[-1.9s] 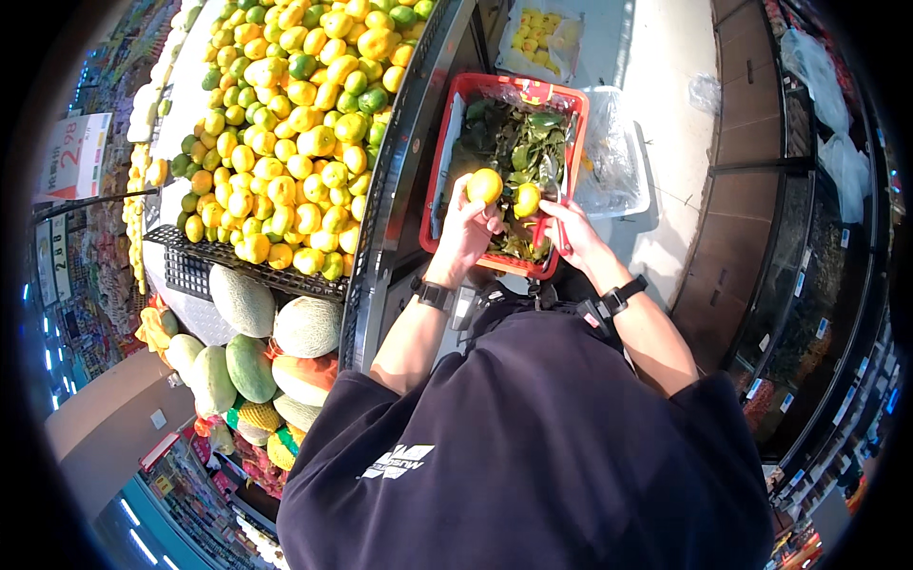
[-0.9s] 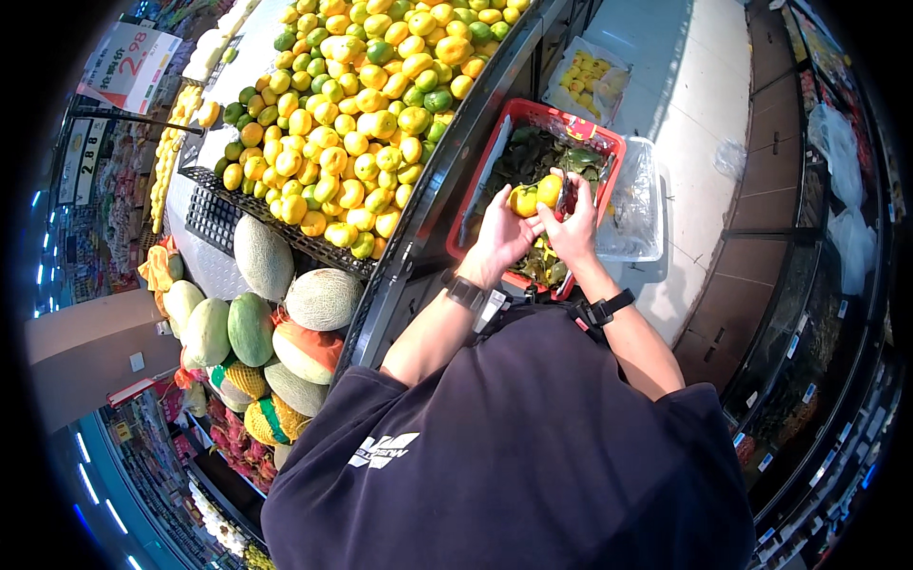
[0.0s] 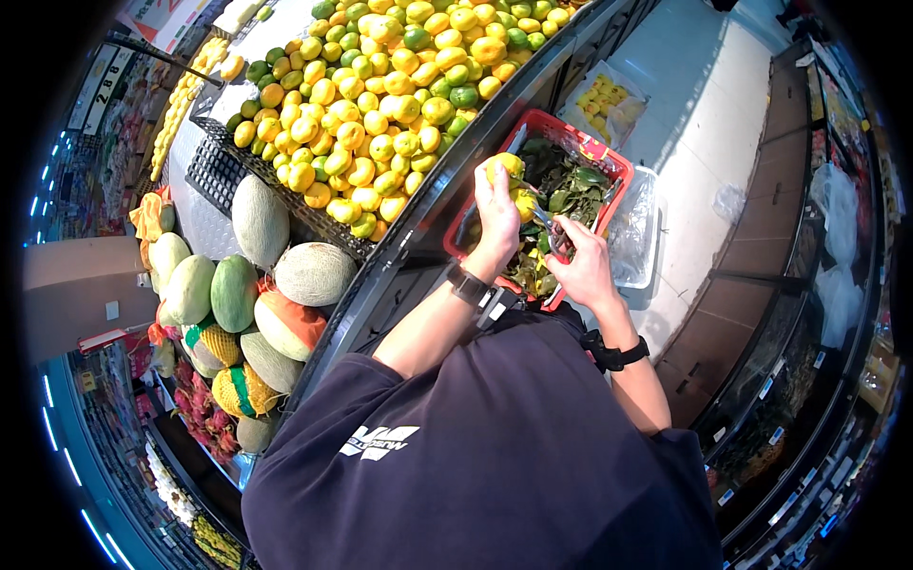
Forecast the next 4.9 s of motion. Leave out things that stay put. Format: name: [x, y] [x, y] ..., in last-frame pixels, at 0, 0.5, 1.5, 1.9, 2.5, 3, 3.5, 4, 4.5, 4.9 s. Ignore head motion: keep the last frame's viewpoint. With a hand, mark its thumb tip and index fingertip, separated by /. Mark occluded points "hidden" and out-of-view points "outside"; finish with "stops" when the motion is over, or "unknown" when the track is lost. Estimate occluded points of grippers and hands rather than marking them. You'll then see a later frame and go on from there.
red-handled pruning scissors: [552, 234] [551, 234] [567, 225] [581, 255] [593, 297] [599, 333] [633, 377] [642, 367] [639, 378] [637, 385]
yellow tangerine: [522, 205] [530, 219] [541, 236] [505, 230] hidden hidden hidden hidden hidden hidden
yellow tangerine: [505, 170] [516, 179] [544, 202] [500, 210] hidden hidden hidden hidden hidden hidden
left hand: [497, 164]/[507, 161] [510, 173]/[517, 171] [535, 183]/[554, 203] [485, 198]/[509, 206] [265, 103]/[293, 93] [491, 227]/[495, 222] [520, 233]/[499, 244] [570, 210]/[564, 203] [499, 224]/[497, 216] [521, 229]/[505, 220]
right hand: [553, 256]/[559, 218] [552, 251]/[554, 228] [567, 234]/[575, 215] [569, 262]/[578, 246] [583, 285]/[591, 279] [611, 325]/[600, 324] [641, 373]/[632, 370] [648, 361]/[643, 358] [637, 376]/[634, 371] [636, 381]/[636, 376]

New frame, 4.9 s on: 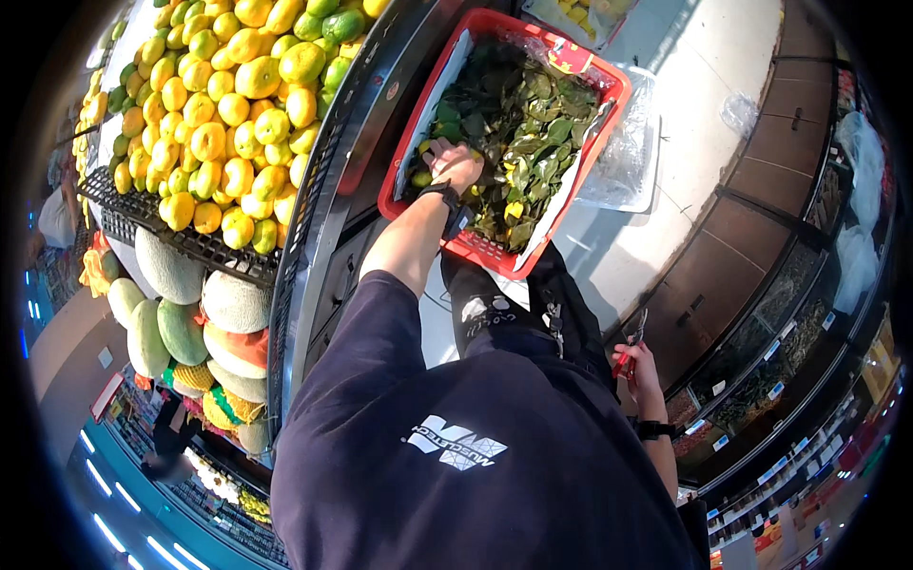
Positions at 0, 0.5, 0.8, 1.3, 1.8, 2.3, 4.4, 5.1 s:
red-handled pruning scissors: [631, 351] [630, 348] [621, 336] [618, 352] [607, 286] [556, 272] [523, 245] [590, 275]
green-yellow tangerine: hidden [454, 157] [462, 169] [471, 175] [480, 187] [474, 207] [467, 181] [193, 110]
green-yellow tangerine: [472, 157] [472, 156] [477, 164] [496, 180] [519, 197] [520, 227] [503, 194] [219, 105]
left hand: [482, 161]/[461, 150] [480, 169]/[456, 154] [474, 170]/[461, 165] [510, 189]/[491, 177] [468, 159]/[498, 164] [463, 174]/[520, 181] [446, 162]/[495, 168] [184, 115]/[202, 94]
right hand: [629, 348]/[629, 338] [630, 344]/[630, 335] [618, 332]/[617, 319] [615, 348]/[618, 340] [608, 301]/[635, 254] [593, 291]/[590, 246] [518, 262]/[530, 244] [576, 279]/[581, 269]

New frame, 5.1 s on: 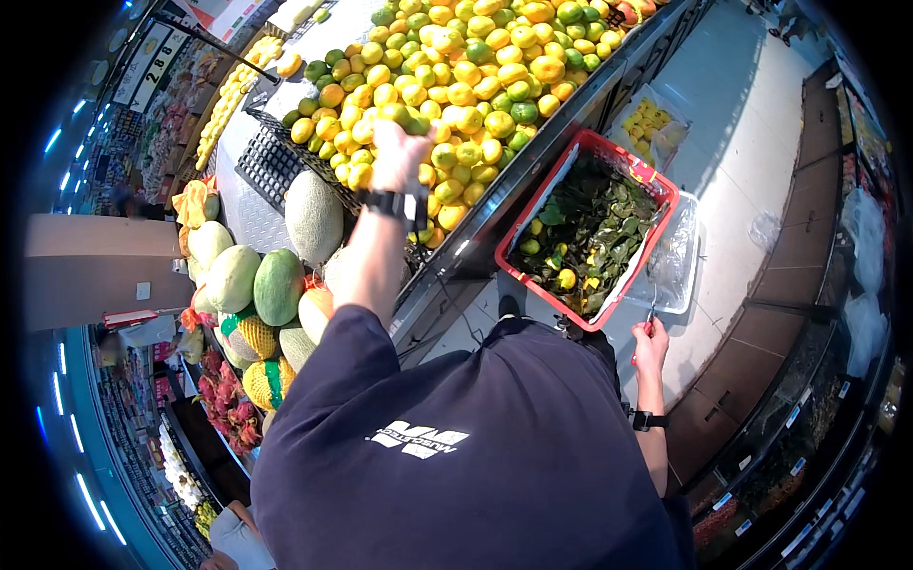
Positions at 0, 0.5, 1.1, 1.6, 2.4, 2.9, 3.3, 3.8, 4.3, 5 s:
red-handled pruning scissors: [648, 325] [649, 336] [666, 369] [685, 405] [652, 359] [677, 385] [658, 340] [592, 268] [557, 267] [548, 289]
yellow tangerine with leafy stem: [566, 278] [566, 278] [566, 278] [572, 288] [581, 303] [575, 302] [572, 258] [556, 265] [511, 268] [512, 269]
left hand: [390, 115]/[404, 110] [394, 99]/[402, 99] [571, 259]/[566, 261] [561, 296]/[552, 282] [576, 302]/[576, 290] [567, 293]/[565, 291] [562, 265]/[560, 268] [551, 279]/[549, 281] [534, 282]/[528, 242] [500, 228]/[528, 252]
right hand: [637, 326]/[641, 321] [636, 342]/[642, 335] [653, 375]/[659, 370] [675, 409]/[682, 406] [640, 370]/[659, 350] [664, 395]/[679, 382] [643, 348]/[658, 332] [570, 274]/[567, 262] [555, 262]/[539, 259] [541, 308]/[556, 277]

